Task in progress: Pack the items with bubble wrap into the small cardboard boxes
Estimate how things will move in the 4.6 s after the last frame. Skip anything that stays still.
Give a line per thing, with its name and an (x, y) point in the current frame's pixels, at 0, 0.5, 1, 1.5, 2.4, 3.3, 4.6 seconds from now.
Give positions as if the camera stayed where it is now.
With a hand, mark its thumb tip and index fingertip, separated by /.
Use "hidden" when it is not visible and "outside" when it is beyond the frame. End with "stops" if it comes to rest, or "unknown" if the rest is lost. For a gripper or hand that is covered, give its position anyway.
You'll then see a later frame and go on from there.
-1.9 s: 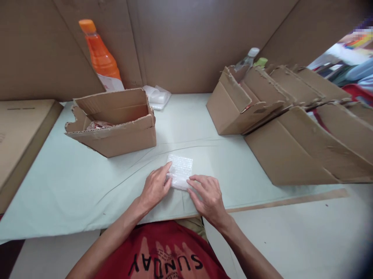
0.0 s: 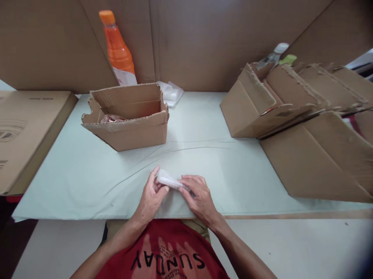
small open cardboard box with red snack packets: (128, 119) (128, 119) (128, 119) (128, 119) (128, 119) (180, 148) (342, 169)
folded piece of bubble wrap: (170, 181) (178, 181) (168, 100) (149, 119) (323, 161) stops
left hand: (167, 184)/(159, 167) (167, 189)/(165, 165) (150, 170)/(155, 156) (161, 181)/(166, 168) (104, 141)/(91, 131) (149, 157)/(144, 152) (247, 186)/(254, 167)
right hand: (183, 186)/(178, 182) (175, 186)/(172, 185) (143, 89)/(146, 94) (144, 109)/(144, 114) (159, 131)/(162, 122) (196, 183)/(223, 149) unknown

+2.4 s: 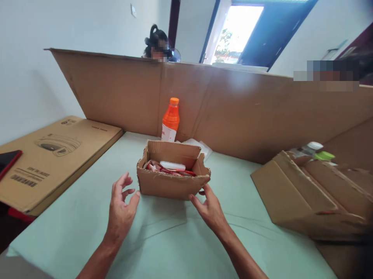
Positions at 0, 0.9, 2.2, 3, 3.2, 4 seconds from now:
small open cardboard box with red snack packets: (173, 172) (220, 233) outside outside stops
folded piece of bubble wrap: (173, 166) (173, 166) (173, 166) (173, 166) (173, 166) outside
left hand: (139, 188)/(130, 173) (180, 227)/(169, 212) outside outside outside outside
right hand: (193, 195)/(194, 183) outside/(273, 252) unknown

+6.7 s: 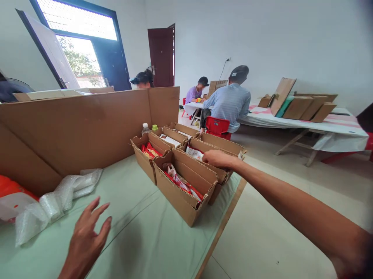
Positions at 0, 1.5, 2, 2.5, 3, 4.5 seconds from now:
folded piece of bubble wrap: (30, 221) (18, 225) (21, 227) stops
rolled piece of bubble wrap: (198, 154) hidden hidden (88, 127) (37, 196) (37, 196)
left hand: (108, 217)/(108, 206) (57, 211)/(54, 196) (55, 269)/(58, 252) (57, 268)/(60, 249) (51, 270)/(58, 251) (56, 276)/(55, 264)

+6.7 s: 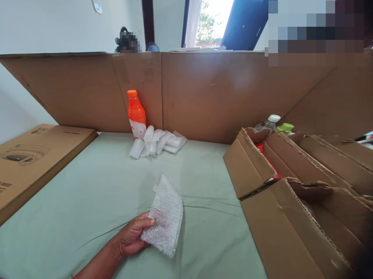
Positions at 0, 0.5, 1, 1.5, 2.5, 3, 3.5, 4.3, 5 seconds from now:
small open cardboard box with red snack packets: (306, 229) (306, 229) (306, 229) (306, 229) (306, 229) (306, 229) (306, 229) (306, 229) (223, 219)
bubble wrap sheet: (165, 215) (164, 216) (158, 226) (151, 213) (151, 134) (155, 131) (157, 133) (152, 133) (152, 133)
long bubble wrap pouch: hidden hidden (272, 75) (173, 138) stops
left hand: (158, 221)/(166, 215) (157, 222)/(167, 216) (155, 236)/(169, 227) (150, 227)/(163, 219) (153, 118)/(153, 121) (156, 137)/(157, 127) (161, 140)/(160, 131) (146, 244)/(156, 225) outside

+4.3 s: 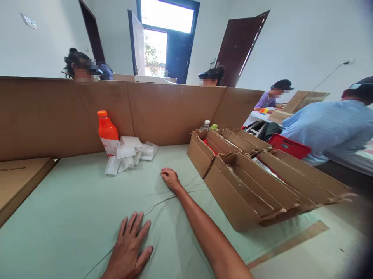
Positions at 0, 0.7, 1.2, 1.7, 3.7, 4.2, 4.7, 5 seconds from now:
small open cardboard box with red snack packets: (246, 190) (201, 200) (160, 209) (142, 210) hidden (122, 194) (118, 189) (120, 185)
long bubble wrap pouch: (147, 149) (147, 149) (147, 149) (147, 149) (148, 148) (151, 146) (170, 169) (170, 169)
left hand: (147, 245)/(152, 223) outside/(182, 277) (102, 268)/(98, 235) (102, 258)/(97, 232) unknown

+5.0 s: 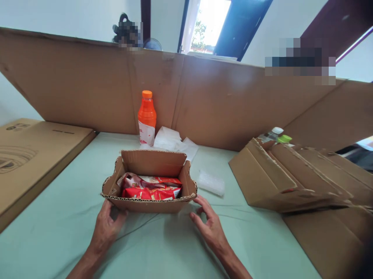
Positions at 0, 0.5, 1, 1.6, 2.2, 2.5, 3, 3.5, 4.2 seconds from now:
small open cardboard box with red snack packets: (150, 184) (156, 176) (159, 170) (153, 164) (151, 171) stops
long bubble wrap pouch: (211, 183) (211, 183) (211, 183) (211, 183) (211, 188) (192, 214) (157, 263) outside outside
left hand: (125, 207)/(121, 197) (124, 204)/(117, 188) (127, 204)/(122, 185) (126, 207)/(123, 183) (124, 206)/(124, 196) (134, 221)/(134, 203) (142, 275)/(147, 254) outside outside
right hand: (192, 212)/(190, 198) (175, 205)/(176, 195) (178, 197)/(178, 189) (177, 199)/(177, 185) (217, 189)/(215, 186) (207, 217)/(200, 211) (188, 242)/(173, 231) (175, 259)/(183, 226) (231, 228)/(230, 212)

